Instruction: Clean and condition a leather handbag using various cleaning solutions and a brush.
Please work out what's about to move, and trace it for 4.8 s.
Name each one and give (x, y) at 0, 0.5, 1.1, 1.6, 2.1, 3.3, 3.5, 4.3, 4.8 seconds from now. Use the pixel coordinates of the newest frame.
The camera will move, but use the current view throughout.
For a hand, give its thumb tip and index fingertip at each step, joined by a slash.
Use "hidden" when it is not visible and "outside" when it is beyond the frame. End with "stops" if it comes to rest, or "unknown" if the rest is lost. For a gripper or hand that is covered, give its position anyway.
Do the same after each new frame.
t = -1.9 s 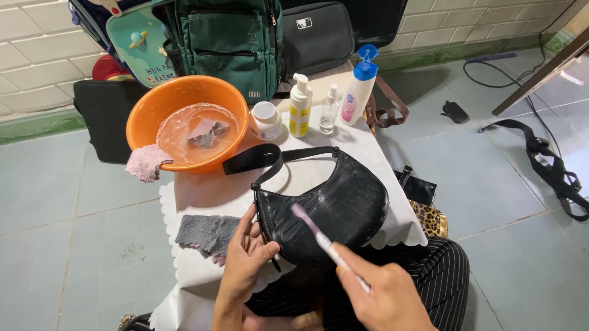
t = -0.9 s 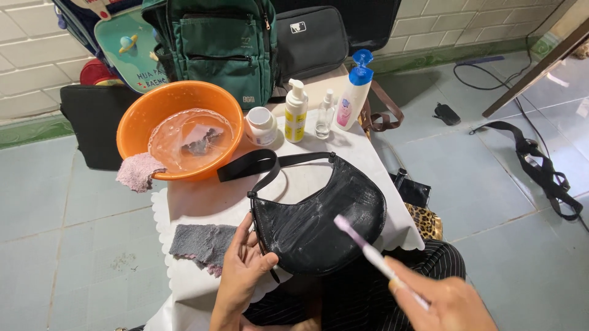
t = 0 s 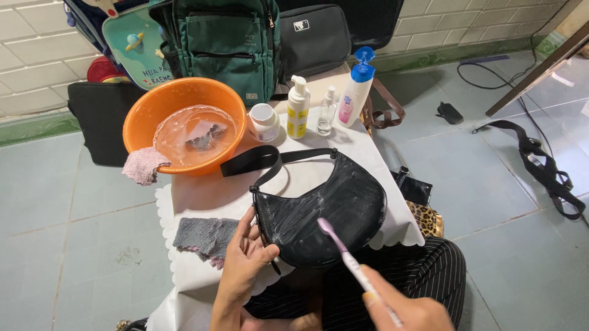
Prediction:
purple and white toothbrush: (352, 265) (375, 261) (324, 268) (396, 248) (408, 262) (437, 263) (386, 266) (320, 242) (296, 238)
right hand: (374, 298)/(369, 277) (390, 297)/(384, 263) (343, 302)/(336, 265) (411, 280)/(409, 246) (429, 288)/(424, 259) (459, 295)/(451, 274) (409, 299)/(403, 272) (334, 271)/(326, 238) (312, 264)/(306, 237)

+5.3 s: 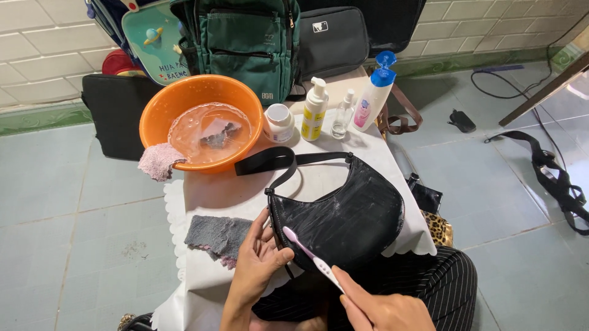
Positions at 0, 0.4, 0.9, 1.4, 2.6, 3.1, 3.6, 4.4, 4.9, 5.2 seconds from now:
purple and white toothbrush: (324, 268) (318, 257) (328, 274) (335, 283) (382, 289) (390, 283) (229, 146) (247, 140) (327, 134) (395, 166)
black leather handbag: (341, 220) (340, 219) (333, 218) (331, 215) (336, 208) (340, 207) (344, 213) (342, 215) (340, 216) (335, 213)
left hand: (290, 253)/(271, 207) (289, 251)/(271, 207) (289, 250)/(269, 208) (289, 252)/(271, 207) (293, 249)/(270, 206) (294, 250)/(272, 206) (292, 247)/(268, 202) (291, 247)/(269, 202) (291, 243)/(272, 206) (296, 236)/(261, 200)
right hand: (348, 298)/(338, 263) (341, 289)/(330, 250) (352, 307)/(339, 268) (359, 318)/(343, 276) (409, 326)/(395, 292) (422, 311)/(413, 289) (248, 144)/(254, 141) (259, 136)/(260, 136) (353, 147)/(348, 132) (409, 178)/(409, 166)

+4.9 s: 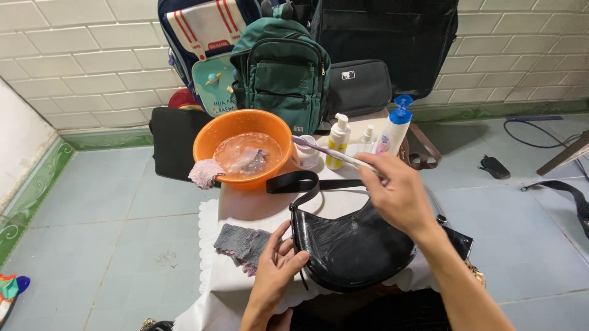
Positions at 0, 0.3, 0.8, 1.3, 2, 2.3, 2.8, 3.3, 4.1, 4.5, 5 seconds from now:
purple and white toothbrush: (341, 157) (408, 196) (415, 214) (413, 213) hidden hidden hidden hidden hidden hidden hidden
black leather handbag: (357, 246) (351, 234) stops
wet pink and grey cloth: (251, 161) (251, 161) (255, 153) (253, 137) (239, 134) (243, 125) (247, 141) (246, 130) hidden hidden hidden
left hand: (304, 255)/(291, 222) (309, 248)/(281, 214) (253, 148)/(258, 137) (245, 126)/(242, 124) (222, 115)/(220, 113) (233, 125)/(234, 124) (242, 125)/(248, 130) (238, 109)/(247, 112) (225, 102)/(240, 117) (233, 109)/(240, 109) (228, 88)/(243, 107)
right hand: (362, 170)/(359, 157) (421, 207)/(423, 197) (407, 222)/(408, 201) (433, 210)/(432, 191) (242, 133)/(241, 133) (244, 114)/(241, 120) (237, 116)/(230, 120) (245, 108)/(243, 123) (226, 92)/(232, 114) (230, 123)/(233, 110) (241, 98)/(232, 114)

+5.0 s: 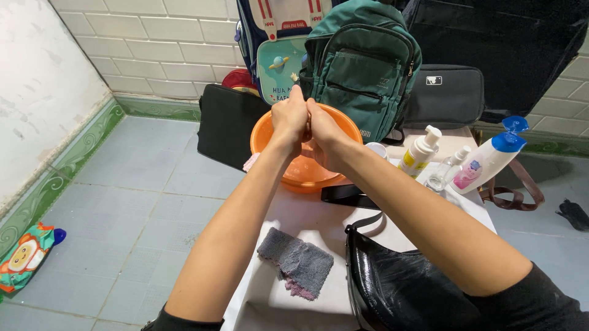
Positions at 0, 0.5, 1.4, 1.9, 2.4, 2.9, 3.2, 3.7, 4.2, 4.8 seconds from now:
wet pink and grey cloth: hidden hidden (312, 86) (265, 170) (248, 289) (283, 316) outside outside outside outside
left hand: (297, 87)/(309, 111) (306, 82)/(311, 112) (306, 65)/(313, 70) (247, 123)/(263, 111) (200, 291)/(231, 266) outside/(260, 309) outside/(304, 327) outside outside outside
right hand: (311, 101)/(295, 116) (315, 96)/(299, 106) (324, 79)/(318, 80) (281, 161)/(261, 157) (282, 267)/(256, 258) (309, 325)/(299, 290) outside/(349, 293) outside/(360, 322) outside outside

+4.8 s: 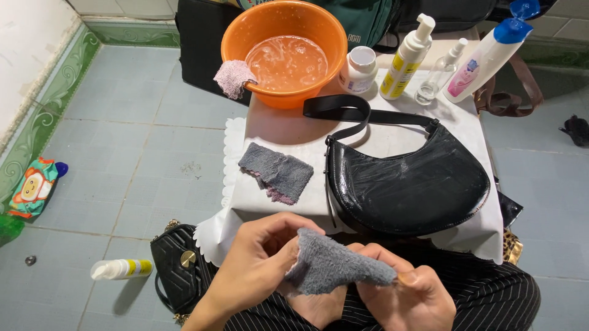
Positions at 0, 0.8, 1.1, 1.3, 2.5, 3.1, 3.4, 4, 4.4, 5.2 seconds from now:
black leather handbag: (411, 187) (414, 200) (414, 189) (415, 187) (421, 202) (412, 207) (440, 204) stops
wet pink and grey cloth: (333, 263) (343, 155) (340, 168) (341, 174) (400, 253) (513, 263) (517, 244) (496, 248) (478, 231) (568, 179)
left hand: (307, 241)/(318, 236) (321, 153)/(337, 132) (323, 162)/(339, 142) (332, 166)/(337, 150) (328, 160)/(333, 156) (321, 154)/(334, 156) (329, 138)/(333, 128) (477, 247)/(459, 239) (469, 226)/(463, 215) (455, 156)/(442, 166)
right hand: (409, 272)/(361, 259) (356, 165)/(331, 140) (357, 190)/(328, 163) (359, 199)/(330, 170) (447, 304)/(387, 256) (555, 246)/(492, 239) (574, 221)/(520, 219) (501, 247)/(478, 226) (515, 247)/(498, 183) (576, 191)/(556, 190)

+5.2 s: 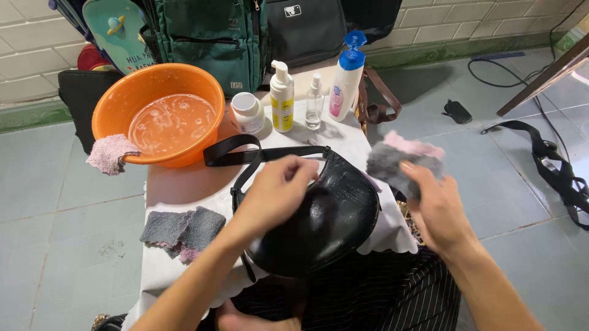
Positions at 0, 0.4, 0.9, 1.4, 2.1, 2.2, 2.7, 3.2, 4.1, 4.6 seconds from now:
black leather handbag: (315, 221) (313, 223) (312, 233) (307, 232) (310, 230) (312, 228) (310, 224) (307, 223) (299, 223) (307, 220)
wet pink and grey cloth: (403, 163) (334, 159) (332, 178) (354, 205) (340, 267) (326, 276) (356, 167) (333, 176) (309, 242) (345, 167)
left hand: (316, 168)/(316, 177) (320, 129)/(327, 161) (317, 155)/(322, 159) (318, 154)/(323, 155) (321, 153)/(325, 158) (319, 151)/(322, 161) (335, 152)/(336, 174) (332, 158)/(324, 165) (333, 159)/(324, 170) (336, 153)/(328, 170)
right hand: (409, 172)/(400, 174) (336, 167)/(325, 157) (339, 192)/(323, 171) (366, 222)/(350, 200) (345, 298)/(337, 259) (336, 299)/(321, 271) (367, 147)/(355, 156) (343, 187)/(336, 170) (328, 256)/(308, 244) (356, 181)/(344, 165)

